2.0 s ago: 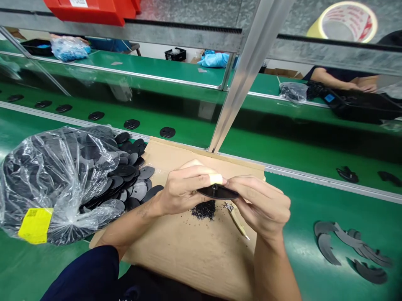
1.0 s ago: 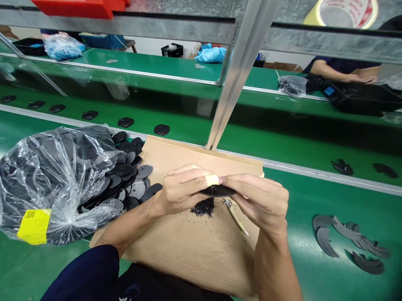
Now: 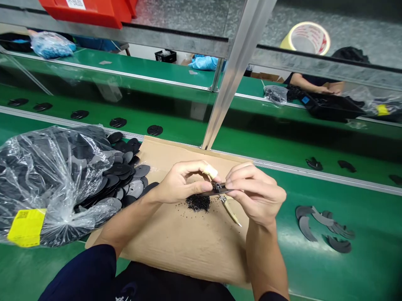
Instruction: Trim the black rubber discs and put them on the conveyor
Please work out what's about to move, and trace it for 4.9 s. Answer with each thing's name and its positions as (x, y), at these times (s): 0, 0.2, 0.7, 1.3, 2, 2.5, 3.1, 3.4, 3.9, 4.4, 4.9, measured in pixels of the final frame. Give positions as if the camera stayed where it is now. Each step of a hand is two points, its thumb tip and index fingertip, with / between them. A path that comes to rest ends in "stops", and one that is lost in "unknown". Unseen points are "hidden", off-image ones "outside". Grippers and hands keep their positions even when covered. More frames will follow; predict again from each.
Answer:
black rubber disc assembly: (215, 190) (209, 198) (212, 178) (188, 193) (186, 197) (185, 200) (184, 197) (193, 201) (195, 200) (195, 201) (194, 206)
cream-handled cutters: (229, 209) (229, 209) (229, 209) (227, 205) (208, 202) (209, 203) (211, 201) (212, 202) (208, 207) (216, 203) (213, 205)
left hand: (213, 185)/(220, 181) (216, 193)/(215, 188) (208, 178)/(226, 174) (190, 195)/(190, 187) (189, 197)/(189, 191) (190, 200)/(191, 193) (192, 200)/(195, 190) (194, 201)/(199, 193) stops
right hand: (224, 186)/(222, 187) (219, 189)/(218, 189) (221, 179)/(226, 179) (225, 210)/(226, 194) (201, 205)/(202, 191) (203, 205)/(202, 194) (207, 200)/(207, 193) (209, 200)/(210, 194) (204, 203)/(202, 198) (214, 201)/(210, 187) (210, 202)/(204, 191)

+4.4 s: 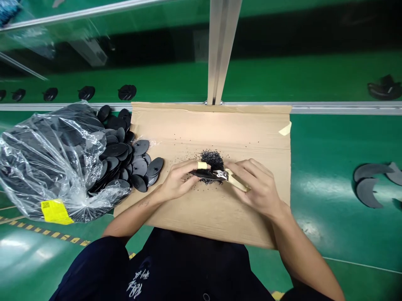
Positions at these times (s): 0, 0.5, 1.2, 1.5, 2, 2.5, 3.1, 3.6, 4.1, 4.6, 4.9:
black rubber disc assembly: (207, 175) (207, 179) (208, 182) (210, 179) (196, 136) (185, 104) (157, 91) stops
cream-handled cutters: (232, 179) (229, 180) (229, 182) (229, 179) (237, 184) (252, 163) (262, 154) stops
black rubber disc: (155, 167) (155, 167) (155, 167) (155, 167) (155, 167) (155, 167) (155, 167) (155, 167) (158, 162) (160, 128) (199, 123)
black crescent piece: (384, 89) (384, 89) (384, 89) (384, 89) (384, 89) (384, 89) (384, 89) (342, 98) (293, 108) (234, 121) (235, 134)
left hand: (201, 174)/(210, 166) (201, 177)/(212, 170) (202, 181)/(213, 172) (205, 182)/(214, 173) unknown
right hand: (231, 175)/(222, 160) (225, 177)/(216, 165) (226, 179)/(219, 172) (231, 173)/(224, 168) (227, 178)/(223, 173) (243, 160)/(241, 149) (282, 144)/(277, 137) unknown

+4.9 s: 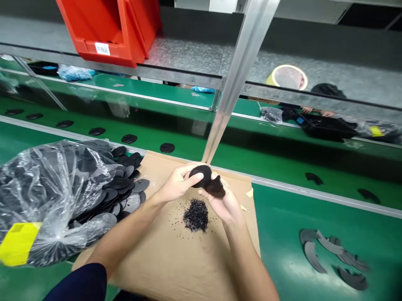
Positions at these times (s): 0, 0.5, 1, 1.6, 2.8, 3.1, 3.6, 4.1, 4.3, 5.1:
black rubber disc: (200, 176) (197, 170) (192, 167) (197, 173) (204, 174) (204, 176) (202, 186) (201, 189) (203, 190) (199, 188)
black crescent piece: (215, 187) (209, 179) (211, 182) (211, 185) (216, 183) (215, 183) (211, 194) (211, 197) (212, 198) (207, 193)
left hand: (205, 173)/(207, 170) (201, 166)/(200, 168) (197, 162)/(194, 154) (202, 172)/(198, 160) (202, 173)/(202, 164) (202, 174)/(205, 168) (207, 189)/(213, 175) (208, 191)/(212, 181) (207, 192)/(213, 179) (207, 191)/(209, 182)
right hand: (210, 173)/(207, 173) (213, 166)/(196, 165) (207, 173)/(203, 169) (202, 178)/(201, 176) (206, 175)/(206, 172) (206, 177)/(206, 177) (207, 187)/(203, 186) (207, 188)/(203, 189) (208, 189)/(204, 190) (208, 189)/(206, 184)

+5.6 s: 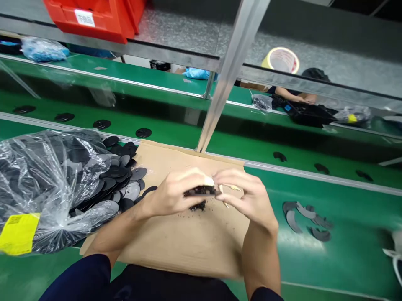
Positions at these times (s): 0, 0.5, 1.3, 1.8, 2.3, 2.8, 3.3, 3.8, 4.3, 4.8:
cream-handled cutters: (224, 195) (221, 186) (206, 198) (205, 198) (207, 197) (206, 200) (212, 201) stops
black rubber disc: (199, 191) (189, 181) (192, 187) (190, 189) (191, 191) (193, 190) (197, 193) stops
black crescent piece: (207, 191) (193, 182) (195, 189) (194, 191) (196, 192) (197, 192) (200, 194) stops
left hand: (210, 191)/(213, 185) (195, 180)/(193, 177) (193, 193)/(194, 187) (193, 195)/(193, 188) (193, 197)/(196, 189) (194, 194)/(194, 188) (188, 192)/(194, 190) (193, 196)/(189, 193) stops
right hand: (216, 191)/(213, 182) (220, 189)/(221, 182) (201, 198)/(200, 187) (200, 198)/(198, 188) (203, 196)/(201, 188) (200, 200)/(202, 190) (207, 196)/(205, 190) (205, 197)/(202, 189) stops

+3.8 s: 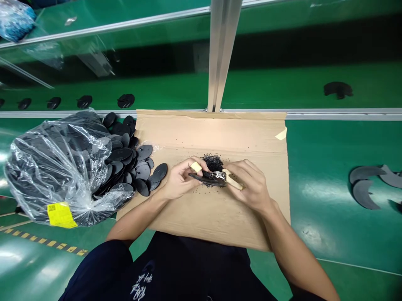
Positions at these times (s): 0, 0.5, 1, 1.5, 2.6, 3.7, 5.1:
cream-handled cutters: (231, 179) (231, 180) (231, 180) (232, 178) (258, 157) (252, 158) (259, 168)
black rubber disc: (207, 180) (208, 180) (208, 180) (208, 181) (193, 117) (156, 99) (156, 99)
black crescent piece: (213, 181) (214, 183) (214, 182) (214, 184) (189, 119) (148, 100) (148, 100)
black rubber disc: (160, 173) (160, 173) (160, 173) (160, 173) (160, 173) (162, 173) (188, 140)
black crescent piece: (339, 89) (339, 89) (339, 89) (339, 89) (339, 89) (339, 89) (340, 68)
left hand: (205, 180)/(200, 175) (205, 182)/(200, 176) (207, 182)/(201, 178) (206, 184)/(201, 180) (190, 113)/(190, 116) (168, 175)/(166, 165) (186, 134)/(191, 136)
right hand: (224, 177)/(219, 167) (224, 178)/(220, 168) (225, 176)/(218, 168) (228, 173)/(222, 170) (249, 155)/(252, 145) (246, 159)/(245, 148) (346, 57)/(328, 70)

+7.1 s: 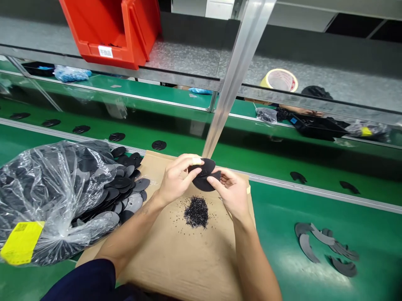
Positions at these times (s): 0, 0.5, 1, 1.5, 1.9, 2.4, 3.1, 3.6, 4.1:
black rubber disc: (202, 168) (205, 173) (204, 172) (203, 164) (199, 174) (201, 176) (203, 174) (205, 180) (205, 185)
left hand: (200, 167)/(205, 165) (202, 172)/(211, 163) (203, 173)/(209, 161) (205, 169)/(202, 152) (202, 167)/(205, 163) (203, 168)/(207, 161) (209, 174)/(211, 166) (209, 181)/(215, 173) (212, 186)/(214, 177)
right hand: (206, 175)/(207, 170) (205, 176)/(204, 170) (207, 173)/(208, 168) (206, 175)/(208, 163) (209, 172)/(207, 170) (204, 175)/(204, 177) (208, 176)/(206, 175) (208, 181)/(202, 178) (212, 182)/(206, 182)

